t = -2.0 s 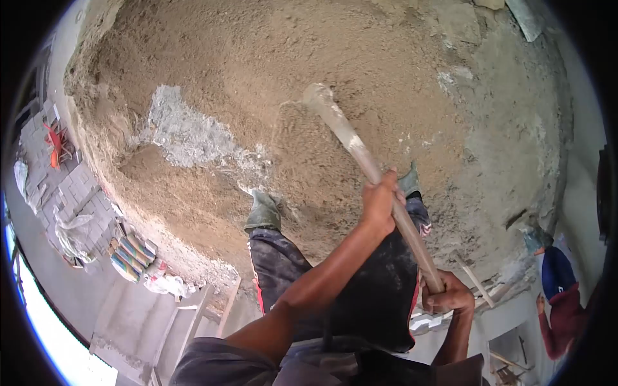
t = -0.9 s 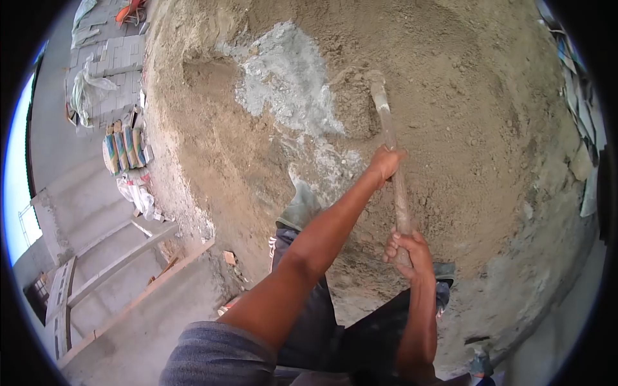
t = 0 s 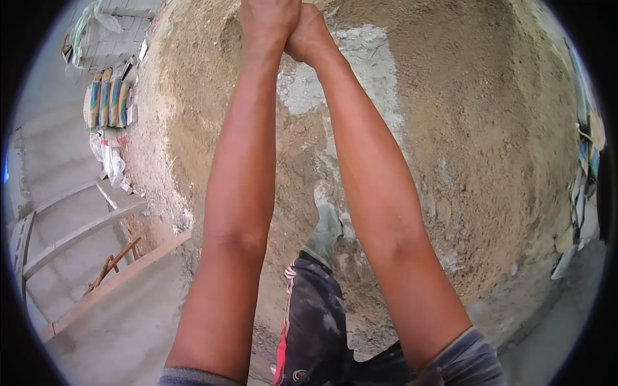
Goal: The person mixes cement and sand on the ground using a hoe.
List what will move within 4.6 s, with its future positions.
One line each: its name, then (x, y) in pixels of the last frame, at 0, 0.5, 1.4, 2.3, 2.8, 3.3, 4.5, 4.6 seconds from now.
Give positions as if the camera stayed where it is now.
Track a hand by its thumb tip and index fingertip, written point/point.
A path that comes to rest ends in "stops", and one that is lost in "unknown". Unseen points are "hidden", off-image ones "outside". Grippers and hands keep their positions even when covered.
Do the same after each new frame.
wooden-handled hoe: (433, 225) (333, 114) outside (440, 217) (335, 194) (304, 109) (408, 263) (361, 216)
left hand: outside (356, 130)/(348, 132) outside (442, 216)/(437, 216) (418, 232)/(401, 226) (319, 126)/(294, 121) (464, 302)/(457, 301) (443, 262)/(431, 263)
right hand: (281, 37)/(288, 34) (380, 189)/(382, 180) (337, 115)/(348, 99) (440, 327)/(445, 317) (399, 309)/(407, 298) (305, 171)/(310, 163) (438, 341)/(444, 330) (412, 313)/(419, 297)

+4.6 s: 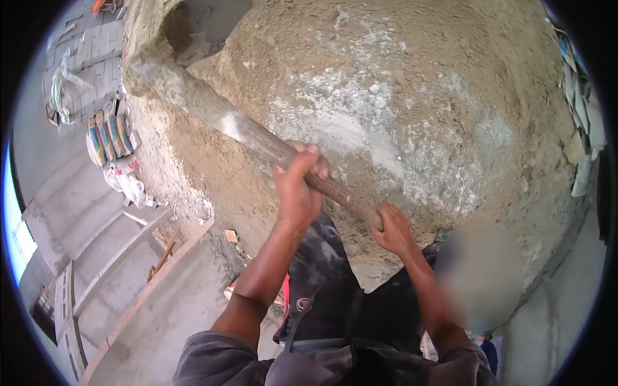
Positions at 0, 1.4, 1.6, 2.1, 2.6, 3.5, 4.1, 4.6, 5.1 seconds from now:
wooden-handled hoe: (256, 137) (482, 229) (471, 238) (107, 46) (259, 46) (468, 216) (482, 239) (468, 199) (470, 197)
left hand: (310, 148)/(301, 152) (496, 239)/(490, 237) (495, 255)/(490, 254) (131, 32)/(111, 45) (281, 64)/(258, 59) (472, 203)/(466, 207) (468, 204)/(466, 208) (461, 170)/(458, 173) (460, 162)/(463, 170)
right hand: (373, 227)/(375, 209) (479, 337)/(479, 331) (474, 334)/(478, 328) (230, 93)/(233, 79) (274, 89)/(279, 90) (486, 319)/(491, 311) (492, 330)/(504, 316) (494, 313)/(506, 298) (504, 296)/(515, 285)

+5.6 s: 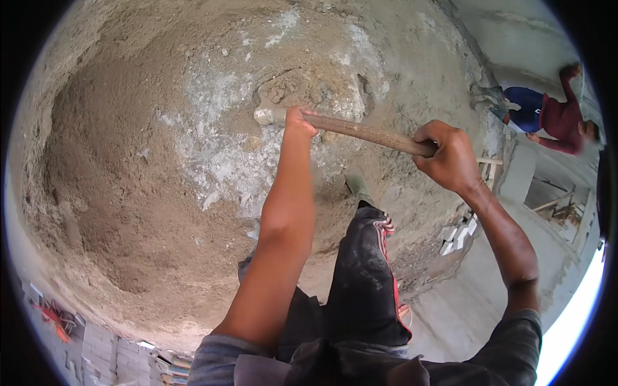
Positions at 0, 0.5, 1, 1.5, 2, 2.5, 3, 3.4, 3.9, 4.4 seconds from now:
wooden-handled hoe: (323, 123) (311, 166) (304, 223) (202, 231) (124, 234) (145, 227) (244, 251) (63, 151) (147, 201) (250, 243)
left hand: (301, 106)/(303, 108) (309, 146)/(308, 147) (324, 224)/(318, 225) (182, 247)/(152, 235) (137, 247)/(124, 234) (140, 207)/(147, 210) (267, 248)/(266, 255) (76, 156)/(58, 144) (167, 224)/(162, 215) (247, 211)/(253, 217)
right hand: (422, 156)/(423, 143) (347, 231)/(353, 218) (333, 268)/(335, 256) (204, 264)/(210, 238) (131, 271)/(134, 272) (151, 256)/(154, 258) (337, 304)/(337, 294) (110, 216)/(116, 203) (156, 264)/(156, 261) (316, 331)/(312, 317)

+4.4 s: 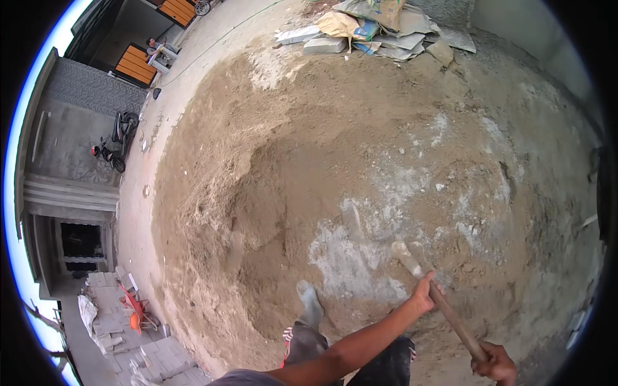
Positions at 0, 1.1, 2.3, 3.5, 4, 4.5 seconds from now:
wooden-handled hoe: (432, 288) (322, 279) (292, 226) (426, 294) (295, 237) (328, 298)
left hand: (429, 269)/(432, 276) (331, 289)/(332, 291) (295, 188)/(286, 179) (436, 287)/(436, 293) (306, 245)/(292, 235) (336, 301)/(339, 304)
right hand: (470, 363)/(469, 352) (318, 316)/(320, 315) (284, 239)/(292, 236) (467, 370)/(467, 357) (299, 280)/(304, 280) (333, 330)/(336, 333)

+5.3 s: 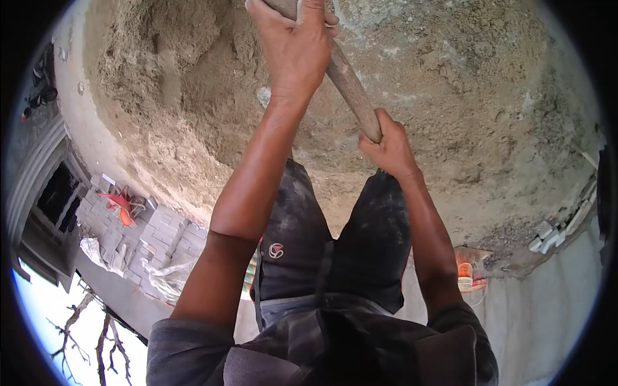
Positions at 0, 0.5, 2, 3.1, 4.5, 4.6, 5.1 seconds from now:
wooden-handled hoe: (333, 58) (304, 137) (230, 63) outside (331, 112) (359, 122) (507, 17)
left hand: outside (321, 152)/(313, 147) (244, 77)/(240, 77) unknown
right hand: (365, 136)/(374, 125) (315, 192)/(325, 187) (217, 117)/(216, 119) (348, 44)/(361, 30) (351, 155)/(342, 148) (406, 180)/(393, 179) (522, 208)/(532, 173)

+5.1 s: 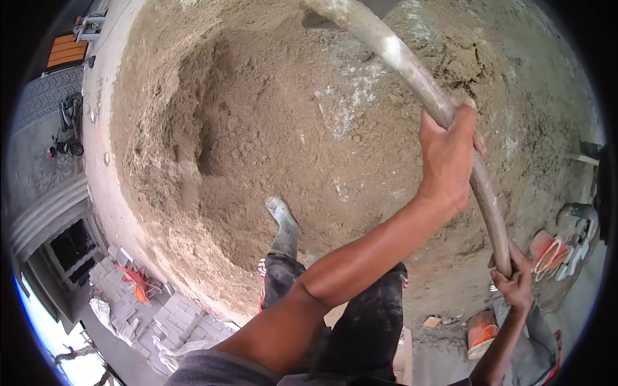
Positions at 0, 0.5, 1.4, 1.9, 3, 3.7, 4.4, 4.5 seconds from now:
wooden-handled hoe: (435, 101) (261, 75) (326, 217) (466, 181) (302, 209) (497, 180) (335, 242) (337, 258)
left hand: (472, 102)/(458, 107) (273, 74)/(266, 76) (328, 202)/(330, 205) (491, 190)/(485, 195) (320, 214)/(321, 216) (527, 173)/(523, 185) (354, 260)/(334, 253) (358, 273)/(343, 269)
right hand: (493, 272)/(501, 234) (256, 109)/(258, 107) (334, 272)/(339, 270) (507, 327)/(508, 299) (305, 258)/(306, 259) (552, 283)/(555, 259) (347, 290)/(351, 284) (357, 302)/(361, 299)

